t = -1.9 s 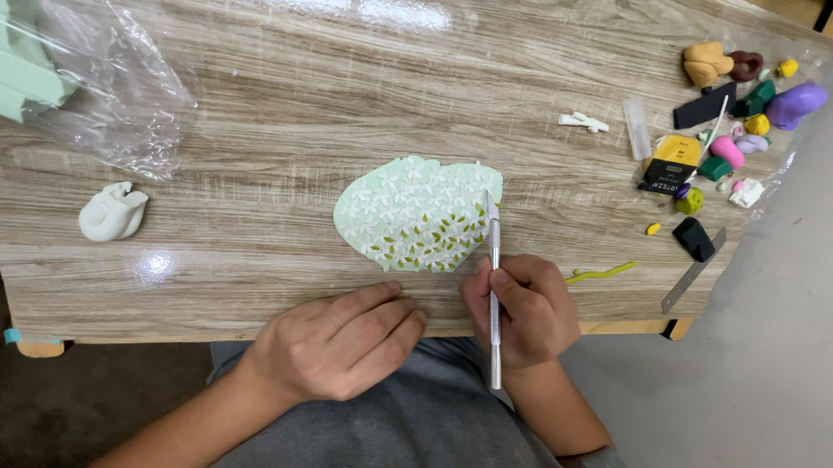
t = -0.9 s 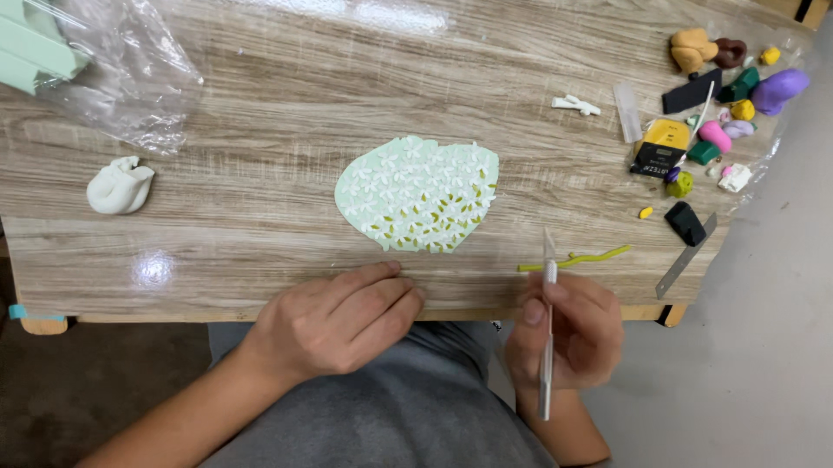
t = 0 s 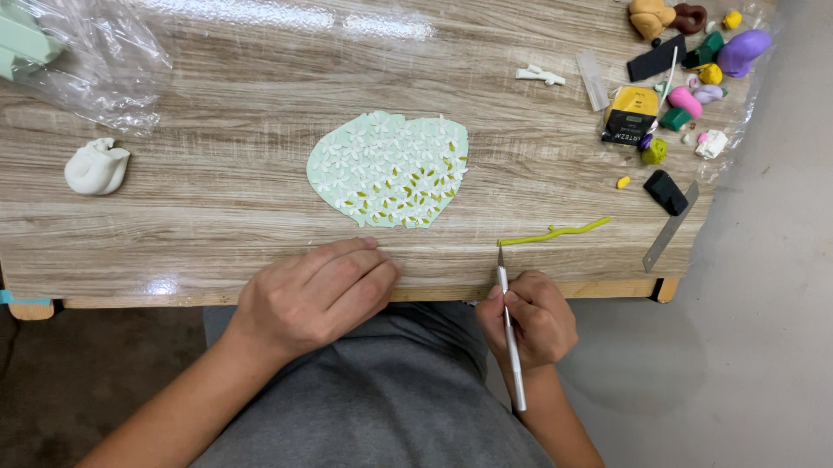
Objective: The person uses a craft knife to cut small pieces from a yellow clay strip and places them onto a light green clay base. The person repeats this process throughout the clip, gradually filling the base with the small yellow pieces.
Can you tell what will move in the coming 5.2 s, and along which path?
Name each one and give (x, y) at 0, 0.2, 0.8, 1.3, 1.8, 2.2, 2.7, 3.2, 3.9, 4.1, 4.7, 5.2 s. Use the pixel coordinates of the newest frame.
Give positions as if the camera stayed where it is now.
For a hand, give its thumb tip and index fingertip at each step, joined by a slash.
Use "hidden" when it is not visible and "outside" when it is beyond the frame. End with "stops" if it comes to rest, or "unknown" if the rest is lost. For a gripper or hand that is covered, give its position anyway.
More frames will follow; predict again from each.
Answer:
silver craft knife: (510, 329) (508, 328) (518, 329) (568, 193) (543, 192) (542, 195) (539, 195) (537, 192) (594, 240) (550, 316) (511, 327) (501, 324)
left hand: (390, 279)/(393, 267) (389, 280)/(392, 267) (388, 276)/(391, 265) (379, 270)/(389, 261) (378, 264)/(390, 254) (379, 265)/(392, 255) (379, 267)/(392, 257) (377, 269)/(390, 259) (382, 269)/(390, 261) (387, 270)/(393, 262) (393, 277)/(394, 268) (391, 276)/(392, 267)
right hand: (500, 286)/(511, 304) (498, 285)/(510, 304) (498, 289)/(514, 303) (533, 174)/(553, 157) (513, 183)/(543, 185) (509, 188)/(539, 186) (510, 186)/(529, 182) (507, 183)/(530, 179) (566, 223)/(587, 205) (525, 272)/(550, 292) (502, 282)/(514, 305) (498, 277)/(504, 299)

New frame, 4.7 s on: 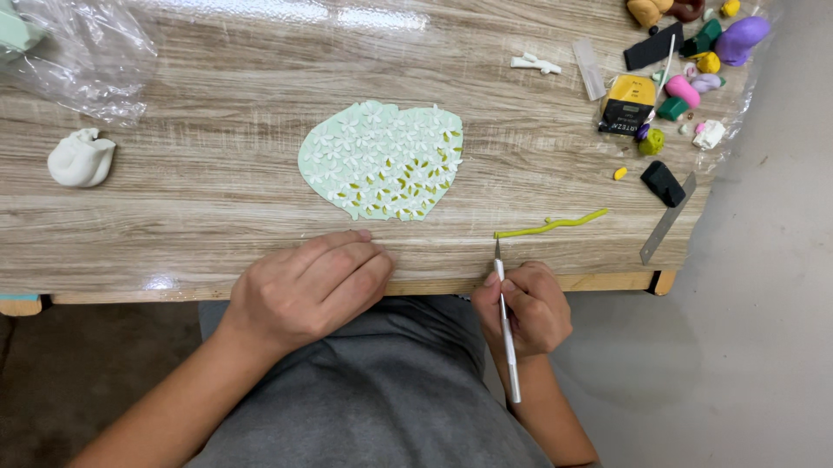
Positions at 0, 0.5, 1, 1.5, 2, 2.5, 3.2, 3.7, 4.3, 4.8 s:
silver craft knife: (505, 320) (496, 317) (529, 302) (522, 210) (516, 208) (515, 209) (553, 282) (510, 320) (501, 318) (520, 310)
left hand: (385, 269)/(386, 261) (383, 269)/(384, 260) (377, 260)/(384, 258) (369, 258)/(380, 256) (372, 260)/(383, 252) (374, 258)/(383, 251) (375, 259)/(382, 256) (380, 266)/(384, 260) (382, 268)/(385, 260) (372, 265)/(379, 264)
right hand: (497, 275)/(509, 298) (493, 270)/(499, 292) (508, 259)/(530, 278) (496, 206)/(527, 206) (493, 208)/(521, 204) (490, 207)/(517, 206) (524, 249)/(545, 241) (499, 276)/(507, 295) (495, 270)/(502, 292) (495, 265)/(519, 277)

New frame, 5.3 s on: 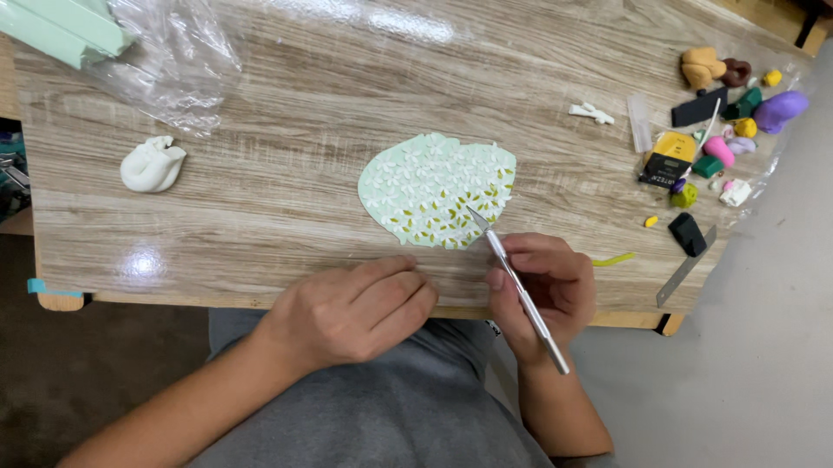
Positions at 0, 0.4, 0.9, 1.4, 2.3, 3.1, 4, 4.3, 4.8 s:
silver craft knife: (518, 287) (560, 244) (574, 251) (468, 305) (597, 146) (535, 94) (529, 92) (526, 94) (673, 265)
left hand: (435, 300)/(438, 290) (429, 290)/(433, 283) (426, 286)/(427, 289) (426, 315)/(437, 300) (432, 298)/(427, 297) (434, 295)/(435, 288) (434, 293)/(432, 290) (433, 293)/(434, 291) (432, 314)/(436, 297)
right hand: (494, 270)/(521, 264) (529, 240)/(536, 233) (537, 235)/(577, 243) (454, 271)/(471, 294) (543, 164)/(530, 150) (511, 141)/(504, 86) (504, 140)/(497, 95) (500, 139)/(495, 99) (623, 272)/(681, 251)

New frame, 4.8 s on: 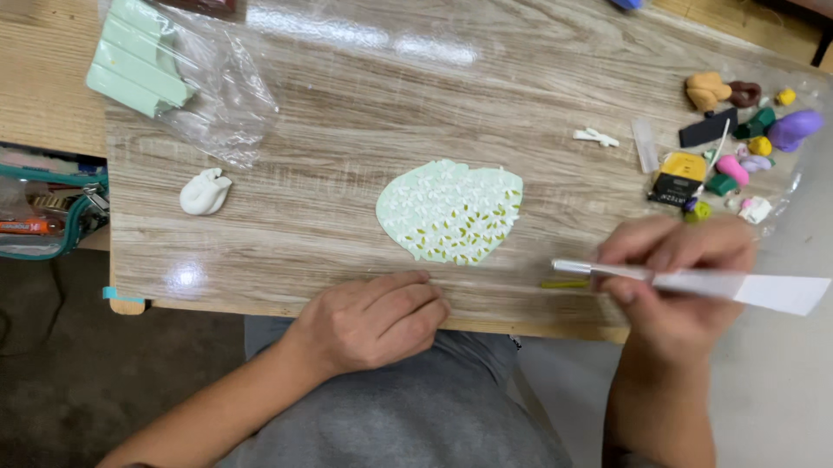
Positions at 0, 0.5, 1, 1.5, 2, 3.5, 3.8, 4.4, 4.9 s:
silver craft knife: (664, 278) (561, 373) (545, 364) (533, 361) (525, 342) (537, 271) (535, 278) (548, 371) (542, 365)
right hand: (617, 285)/(672, 265) (542, 325)/(557, 348) (538, 317)/(542, 336) (532, 315)/(533, 330) (503, 302)/(521, 306) (514, 260)/(523, 261) (507, 261)/(513, 262) (530, 317)/(544, 339) (533, 312)/(539, 330)

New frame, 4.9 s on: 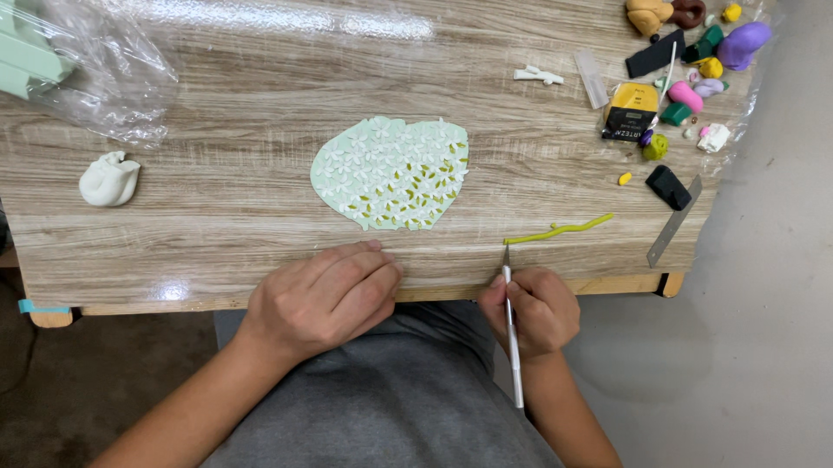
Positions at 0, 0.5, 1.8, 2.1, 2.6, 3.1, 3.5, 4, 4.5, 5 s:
silver craft knife: (513, 326) (508, 324) (454, 267) (454, 264) (451, 265) (456, 267) (537, 313) (524, 325) (512, 323) (524, 324)
left hand: (399, 288)/(393, 273) (397, 286)/(395, 274) (431, 307)/(456, 315) (436, 307)/(452, 310) (438, 310)/(444, 307) (430, 315)/(457, 315) (429, 304)/(443, 302) (439, 298)/(440, 292) (438, 297)/(439, 291) (423, 319)/(420, 307)
right hand: (499, 274)/(507, 291) (499, 273)/(504, 290) (453, 235)/(448, 234) (456, 232)/(444, 231) (453, 233)/(442, 232) (442, 224)/(447, 239) (519, 263)/(540, 278) (505, 270)/(515, 290) (502, 270)/(507, 287) (498, 274)/(512, 287)

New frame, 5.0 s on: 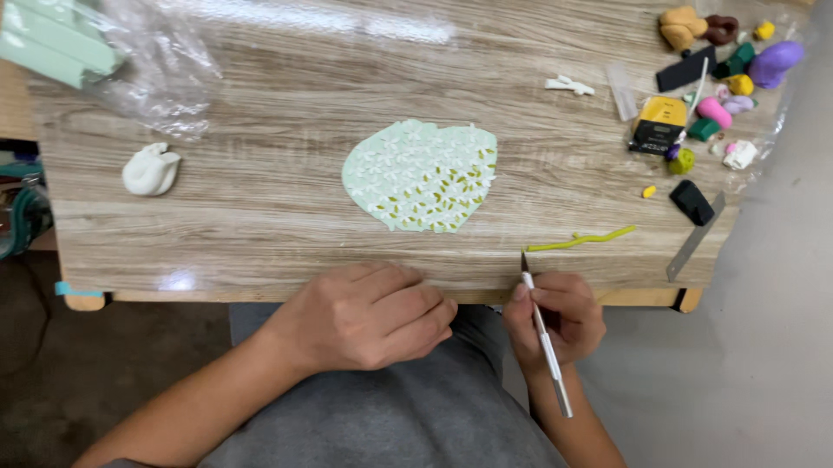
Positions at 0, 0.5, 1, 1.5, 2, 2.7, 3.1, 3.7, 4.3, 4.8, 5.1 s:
silver craft knife: (544, 333) (513, 283) (527, 273) (547, 173) (523, 149) (518, 149) (517, 155) (566, 310) (546, 335) (536, 330) (528, 329)
left hand: (451, 323)/(447, 311) (373, 295)/(368, 281) (366, 283)/(367, 270) (367, 277)/(368, 265) (366, 279)/(367, 267) (366, 282)/(369, 267) (369, 281)/(369, 268) (375, 287)/(371, 271) (381, 285)/(374, 270) stops
right hand: (520, 282)/(533, 296) (484, 263)/(505, 249) (484, 254)/(511, 252) (495, 203)/(499, 174) (479, 196)/(488, 152) (472, 198)/(481, 154) (471, 200)/(480, 164) (532, 283)/(573, 288) (527, 283)/(539, 307) (521, 282)/(527, 300) (519, 282)/(523, 297)

